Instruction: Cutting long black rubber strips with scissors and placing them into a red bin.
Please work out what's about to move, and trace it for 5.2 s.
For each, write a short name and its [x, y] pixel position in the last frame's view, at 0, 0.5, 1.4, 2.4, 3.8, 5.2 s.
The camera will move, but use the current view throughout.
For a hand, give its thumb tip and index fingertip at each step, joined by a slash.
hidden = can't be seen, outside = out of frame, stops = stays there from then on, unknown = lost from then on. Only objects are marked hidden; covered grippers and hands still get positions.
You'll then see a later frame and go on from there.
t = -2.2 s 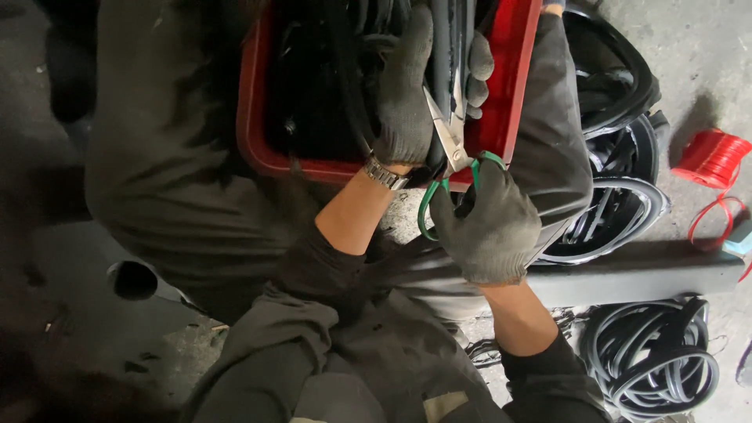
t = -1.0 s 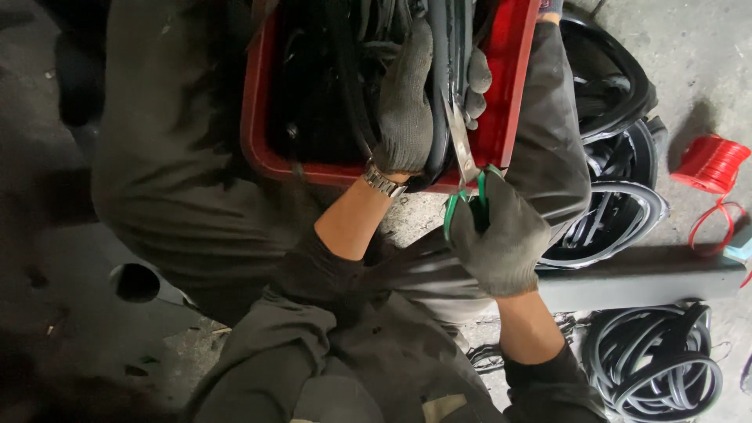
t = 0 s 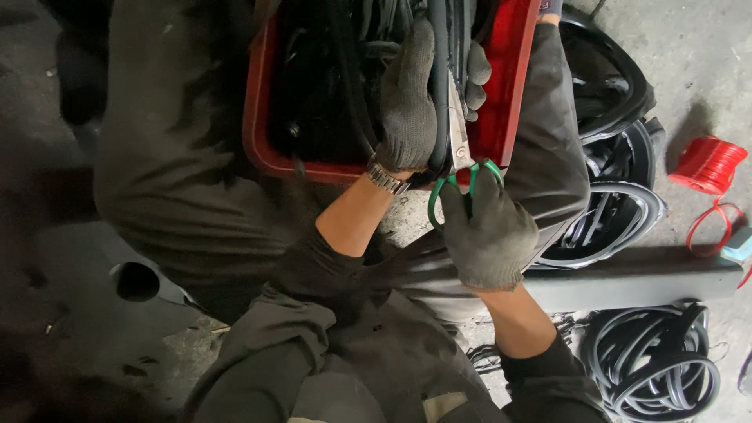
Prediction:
green-handled scissors: [461, 154] [462, 151] [541, 135] [501, 186] [451, 160] [425, 191]
long black rubber strip: [448, 59] [451, 59] [451, 72] [465, 60] [442, 53] [438, 61]
left hand: [423, 26]/[469, 66] [417, 41]/[464, 66] [413, 37]/[473, 69] outside [400, 19]/[462, 41] outside
right hand: [445, 183]/[479, 165] [447, 178]/[479, 160] [557, 165]/[513, 157] [488, 215]/[479, 185] [436, 188]/[467, 171] [425, 217]/[458, 190]

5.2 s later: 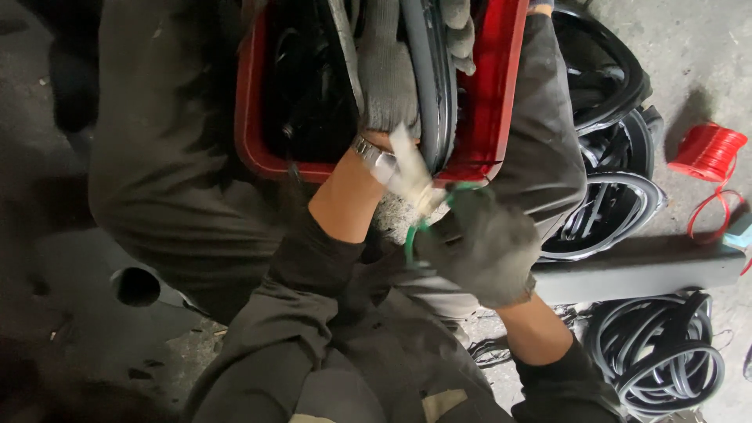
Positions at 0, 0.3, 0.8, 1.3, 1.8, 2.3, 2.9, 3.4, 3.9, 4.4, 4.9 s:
green-handled scissors: [423, 195] [462, 176] [453, 165] [453, 160] [455, 159] [467, 168] [468, 184] [471, 188] [470, 180] [493, 172] [474, 179]
long black rubber strip: [434, 65] [433, 64] [430, 60] [431, 58] [432, 58] [429, 64] [439, 67] [445, 68] [445, 67] [463, 74] [463, 68]
left hand: outside outside/[450, 3] [388, 5]/[438, 17] [396, 10]/[442, 19] [397, 10]/[442, 24] [390, 6]/[442, 23] [423, 54]/[448, 57] [410, 29]/[470, 56] [410, 31]/[471, 58] [427, 42]/[495, 75] [421, 49]/[489, 86]
right hand: [424, 220]/[456, 193] [454, 203]/[478, 186] [443, 196]/[474, 172] [440, 191]/[475, 169] [449, 191]/[476, 182] [469, 200]/[484, 178] [465, 214]/[492, 191] [461, 219]/[480, 206] [459, 209]/[488, 199] [495, 201]/[501, 195] [457, 207]/[503, 182]

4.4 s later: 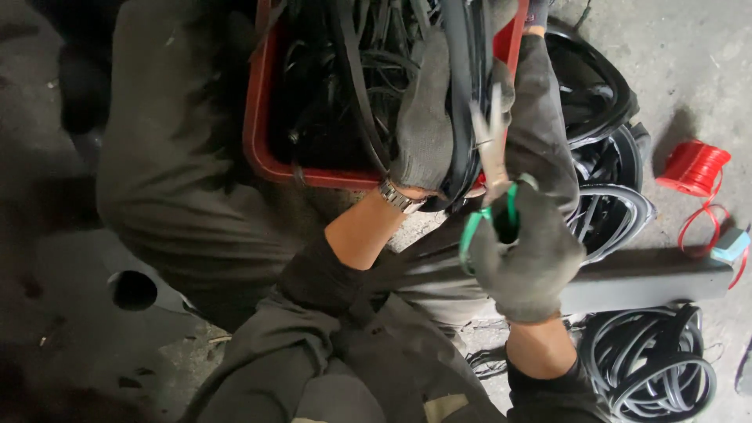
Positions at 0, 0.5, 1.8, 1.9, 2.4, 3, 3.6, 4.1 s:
green-handled scissors: [495, 176] [476, 182] [513, 161] [491, 161] [499, 189] [441, 195] [448, 190] [443, 186]
long black rubber strip: [468, 80] [469, 74] [449, 86] [445, 87] [461, 69] [426, 67] [423, 69] [418, 66]
left hand: [433, 48]/[498, 81] [429, 54]/[493, 93] [402, 57]/[475, 26] [394, 52]/[468, 17] [453, 38]/outside outside/[443, 31] [383, 9]/[428, 20] [410, 25]/[415, 8]
right hand: [496, 204]/[502, 199] [458, 210]/[504, 186] [495, 186]/[487, 162] [474, 194]/[470, 174] [482, 212]/[479, 186] [436, 222]/[454, 213] [442, 210]/[461, 195] [435, 210]/[460, 191]

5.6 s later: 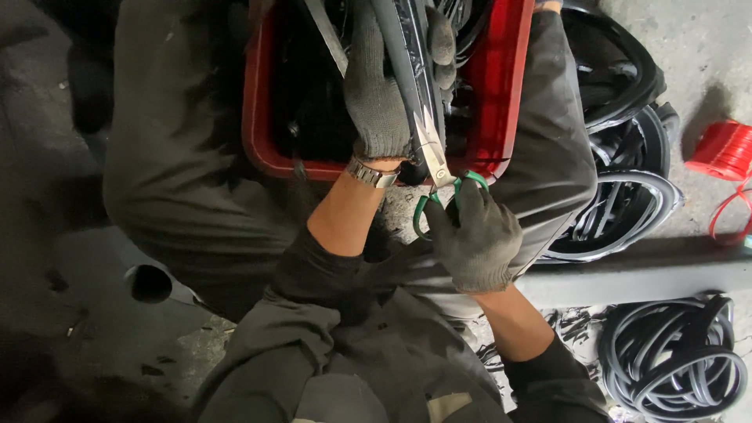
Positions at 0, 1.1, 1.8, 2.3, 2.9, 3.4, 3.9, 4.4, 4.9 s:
green-handled scissors: [441, 174] [456, 195] [454, 192] [452, 183] [451, 171] [453, 177] [445, 159] [450, 154] [457, 153]
long black rubber strip: [412, 68] [423, 76] [420, 77] [419, 73] [417, 69] [417, 69] [416, 60] [432, 54] [431, 56]
left hand: [397, 50]/[402, 37] [414, 59]/[433, 58] [393, 54]/[432, 66] [393, 60]/[433, 68] [393, 59]/[435, 69] [388, 44]/[440, 68] [381, 45]/[453, 37] [405, 48]/[467, 42] [401, 51]/[472, 29]
right hand: [426, 201]/[459, 189] [454, 217]/[468, 207] [445, 215]/[469, 207] [445, 208]/[474, 193] [441, 202]/[472, 179] [451, 205]/[472, 188] [436, 189]/[473, 164] [434, 189]/[474, 162] [442, 184]/[476, 159]

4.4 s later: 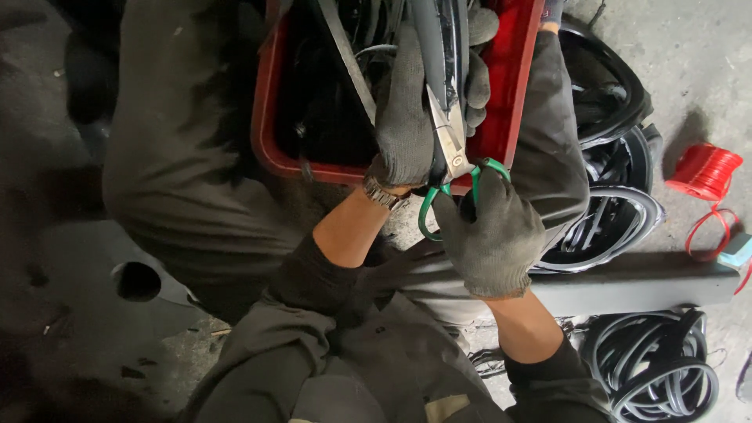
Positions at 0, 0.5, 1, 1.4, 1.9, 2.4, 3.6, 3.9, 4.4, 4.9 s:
green-handled scissors: [456, 160] [462, 158] [469, 172] [463, 182] [464, 175] [466, 173] [480, 126] [544, 152] [475, 186] [471, 175]
long black rubber strip: [443, 61] [446, 63] [443, 70] [445, 70] [440, 70] [445, 68] [468, 58] [450, 77] [479, 49] [476, 46]
left hand: [418, 54]/[476, 52] [419, 56]/[486, 39] [416, 85]/[476, 54] [407, 49]/[476, 40] [408, 59]/[471, 38] [412, 53]/[481, 45] [424, 62]/[482, 55] [414, 46]/[491, 58] outside [450, 6]/outside
right hand: [438, 193]/[479, 168] [446, 189]/[482, 165] [459, 198]/[486, 177] [460, 211]/[480, 188] [455, 201]/[485, 179] [452, 203]/[485, 184] [481, 166]/[498, 155] [537, 176]/[531, 142] [472, 225]/[489, 206] [459, 198]/[493, 179]

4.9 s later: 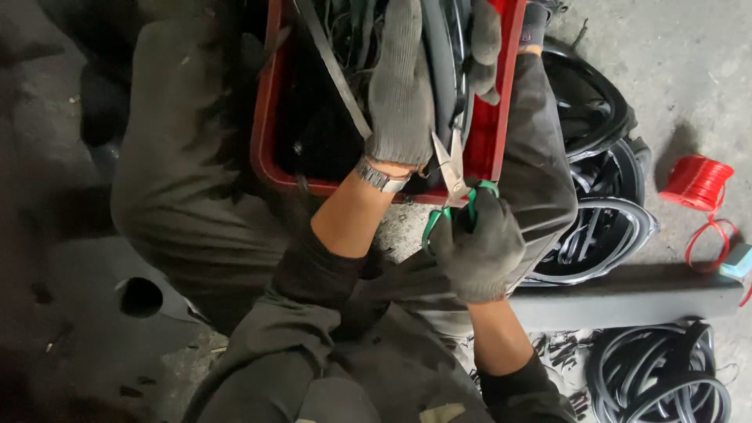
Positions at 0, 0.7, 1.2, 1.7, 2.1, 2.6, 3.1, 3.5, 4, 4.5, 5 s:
green-handled scissors: [456, 188] [445, 213] [453, 197] [451, 182] [447, 174] [448, 172] [448, 174] [446, 167] [446, 159] [450, 159] [460, 175]
long black rubber strip: [450, 73] [432, 82] [429, 84] [436, 83] [429, 81] [427, 81] [430, 81] [423, 77] [420, 72] [418, 72] [434, 77]
left hand: [424, 40]/outside [402, 40]/[435, 34] [402, 54]/[418, 30] [400, 38]/[447, 59] [396, 39]/[446, 54] [394, 43]/[446, 38] [401, 60]/[444, 68] [391, 34]/[446, 44] [390, 49]/[448, 81] [392, 56]/[436, 77] [401, 59]/[459, 92]
right hand: [446, 210]/[475, 191] [445, 235]/[459, 222] [446, 219]/[467, 203] [441, 208]/[466, 193] [436, 202]/[463, 185] [436, 201]/[461, 182] [440, 201]/[468, 182] [436, 197]/[469, 169] [432, 189]/[469, 169] [438, 193]/[466, 183] [459, 205]/[486, 175]

